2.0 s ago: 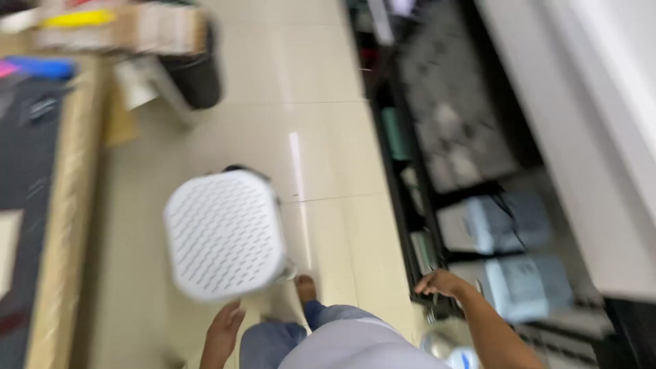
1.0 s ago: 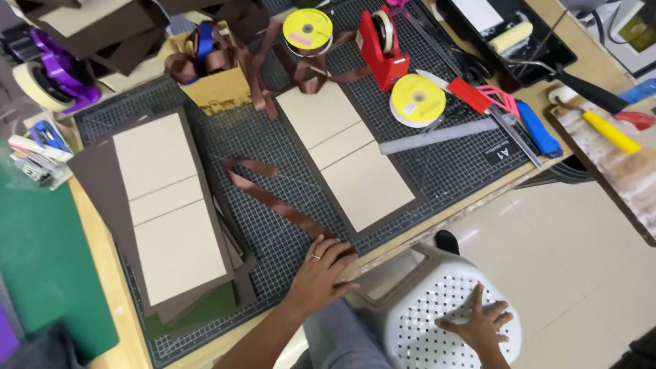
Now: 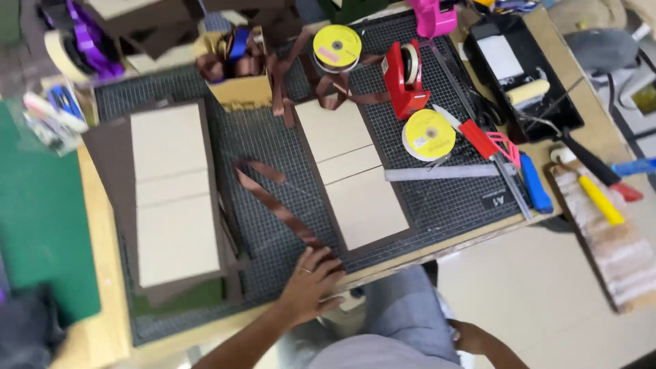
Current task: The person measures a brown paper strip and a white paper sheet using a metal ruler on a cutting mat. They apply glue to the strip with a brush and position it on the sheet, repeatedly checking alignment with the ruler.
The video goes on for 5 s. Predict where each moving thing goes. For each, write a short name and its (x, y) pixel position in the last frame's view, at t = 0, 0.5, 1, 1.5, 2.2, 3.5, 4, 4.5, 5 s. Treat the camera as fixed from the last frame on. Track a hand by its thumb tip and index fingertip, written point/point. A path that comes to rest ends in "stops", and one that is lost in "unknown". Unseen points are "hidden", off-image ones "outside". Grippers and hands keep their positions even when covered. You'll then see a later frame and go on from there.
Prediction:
flat metal ruler: (447, 172) (447, 172) (447, 172) (448, 179) (441, 207) (446, 208) stops
white perforated plastic stool: (451, 328) (433, 326) (413, 325) (390, 323) stops
left hand: (344, 299)/(344, 275) (378, 258)/(341, 213) (377, 250)/(339, 208) (375, 251)/(342, 212) (382, 233)/(374, 215) (316, 340)/(314, 330) (386, 234)/(384, 221) stops
right hand: (451, 346)/(441, 320) (467, 259)/(452, 252) (450, 195)/(448, 187) (444, 183)/(439, 175) (438, 209)/(431, 205) (437, 215)/(435, 205) stops

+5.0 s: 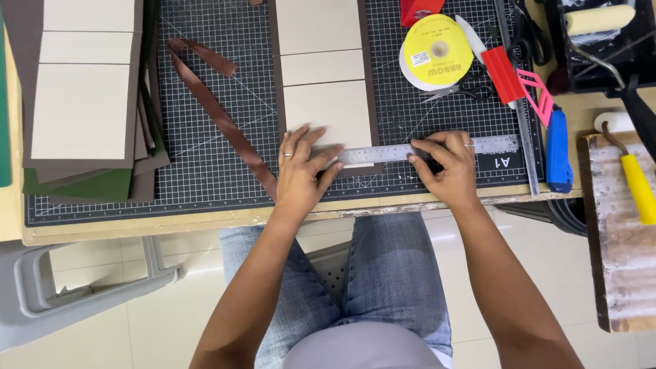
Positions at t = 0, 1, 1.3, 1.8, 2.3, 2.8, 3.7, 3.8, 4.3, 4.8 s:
cut brown ribbon strip: (213, 109) (213, 109) (213, 109) (213, 109) (213, 109) (213, 109) (226, 120) (224, 131) (284, 269) (353, 308)
left hand: (343, 164)/(342, 148) (343, 165)/(342, 150) (344, 165)/(342, 151) (343, 165)/(342, 151) (343, 164)/(341, 150) (339, 162)/(339, 150) (277, 225)/(281, 201) (267, 234)/(279, 220) (329, 339)/(344, 331) (354, 315)/(359, 311)
right hand: (410, 156)/(411, 144) (414, 155)/(412, 142) (412, 155)/(411, 142) (413, 155)/(412, 142) (413, 155)/(412, 142) (411, 156)/(412, 141) (408, 193)/(407, 185) (392, 225)/(391, 216) outside/(307, 335) (354, 330)/(350, 313)

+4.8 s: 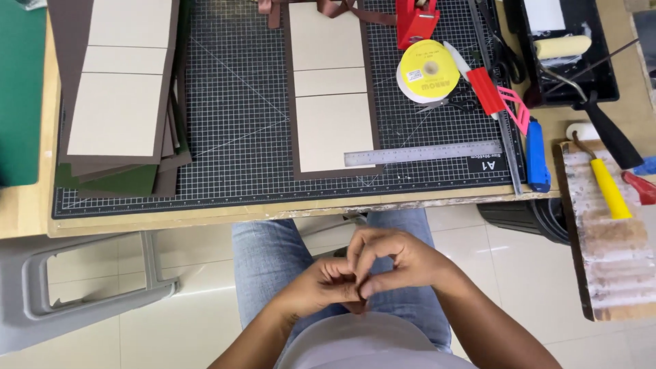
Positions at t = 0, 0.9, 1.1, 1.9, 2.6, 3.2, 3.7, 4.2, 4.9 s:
cut brown ribbon strip: (358, 294) (332, 192) (337, 190) hidden hidden hidden (333, 208) (370, 175) (372, 188)
thin long-handled brush: (594, 65) (594, 65) (594, 65) (594, 65) (594, 65) (594, 65) (594, 65) (589, 64) outside
left hand: (361, 293)/(364, 291) (346, 197)/(345, 194) (347, 191)/(344, 189) (348, 190)/(344, 187) (348, 191)/(344, 188) (348, 191)/(344, 188) (347, 211)/(354, 207) (381, 168)/(388, 155) (383, 184)/(390, 175)
right hand: (363, 296)/(360, 281) (413, 155)/(415, 140) (412, 158)/(415, 143) (410, 157)/(412, 145) (410, 158)/(412, 146) (412, 158)/(414, 145) (499, 140)/(498, 132) (591, 49)/(630, 63) outside

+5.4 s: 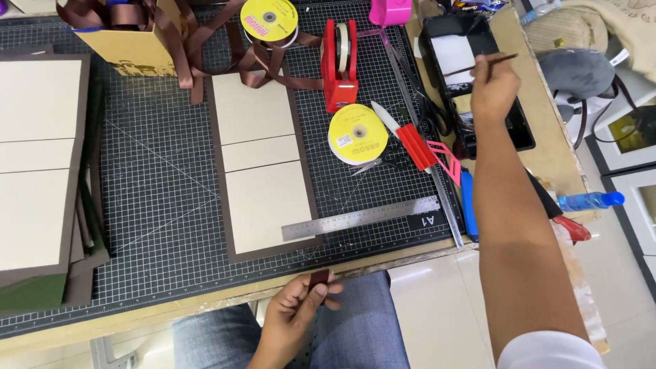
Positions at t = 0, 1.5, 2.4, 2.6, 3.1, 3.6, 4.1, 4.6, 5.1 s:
cut brown ribbon strip: (319, 280) (305, 282) (292, 286) (282, 293) (274, 314) (270, 325) stops
thin long-handled brush: (482, 66) (491, 74) (491, 79) (501, 75) (389, 285) (355, 304) (352, 306) (341, 305) (338, 307)
left hand: (322, 289)/(333, 277) (309, 294)/(319, 278) (295, 300)/(301, 277) (287, 307)/(293, 280) (281, 334)/(283, 303) (277, 348)/(279, 316) (273, 349)/(274, 313) (274, 349)/(274, 312) (269, 347)/(277, 318)
right hand: (482, 55)/(475, 68) (481, 67)/(475, 80) (480, 75)/(474, 88) (512, 62)/(504, 68) (343, 305)/(329, 306) (302, 326)/(296, 329) (298, 329)/(290, 332) (286, 327)/(283, 336) (286, 329)/(287, 339)

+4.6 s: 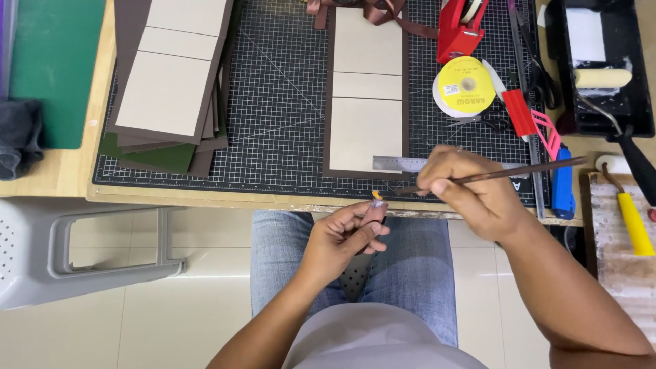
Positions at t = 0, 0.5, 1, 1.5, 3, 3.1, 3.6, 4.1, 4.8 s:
cut brown ribbon strip: (374, 213) (373, 212) (370, 213) (371, 209) (389, 195) (384, 200) (367, 212) stops
thin long-handled brush: (482, 177) (476, 181) (484, 189) (556, 140) (613, 112) (560, 161) (499, 206) (489, 204) (451, 198)
left hand: (378, 228)/(378, 204) (376, 226)/(380, 209) (375, 225)/(380, 210) (371, 222)/(378, 212) (390, 212)/(396, 197) (386, 216)/(392, 200) (369, 226)/(374, 210) (368, 229)/(373, 213) (368, 232)/(371, 212)
right hand: (435, 179)/(422, 193) (431, 183)/(422, 198) (431, 197)/(418, 206) (494, 150)/(489, 155) (551, 146)/(538, 150) (483, 179)/(469, 180) (450, 198)/(432, 203) (444, 192)/(427, 198) (412, 190)/(400, 198)

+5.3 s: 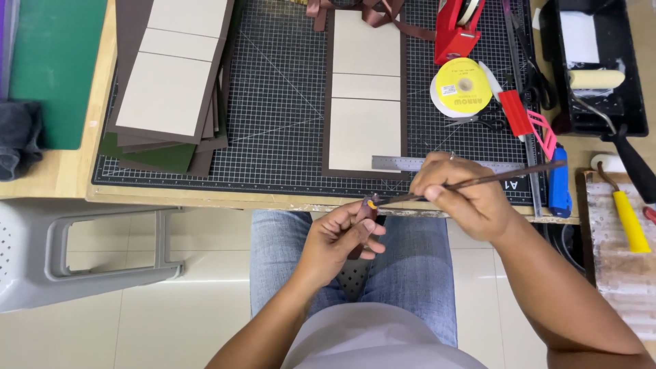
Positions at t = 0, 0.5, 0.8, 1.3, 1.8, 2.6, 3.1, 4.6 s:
flat metal ruler: (415, 164) (415, 164) (415, 164) (415, 164) (415, 164) (415, 164) (415, 164) (471, 157)
cut brown ribbon strip: (367, 210) (368, 210) (362, 208) (370, 204) (358, 199) (361, 221) (383, 217) (347, 223)
thin long-handled brush: (468, 183) (485, 178) outside (643, 116) (611, 122) (599, 171) (598, 166) (607, 148)
left hand: (371, 224)/(375, 206) (372, 222)/(378, 209) (364, 224)/(370, 208) (368, 219)/(365, 198) (361, 209)/(351, 182) (362, 230)/(353, 195) (382, 229)/(375, 192) (349, 234)/(339, 202)
right hand: (428, 186)/(415, 196) (444, 183)/(429, 190) (646, 96)/(635, 103) (606, 113)/(611, 106) unknown

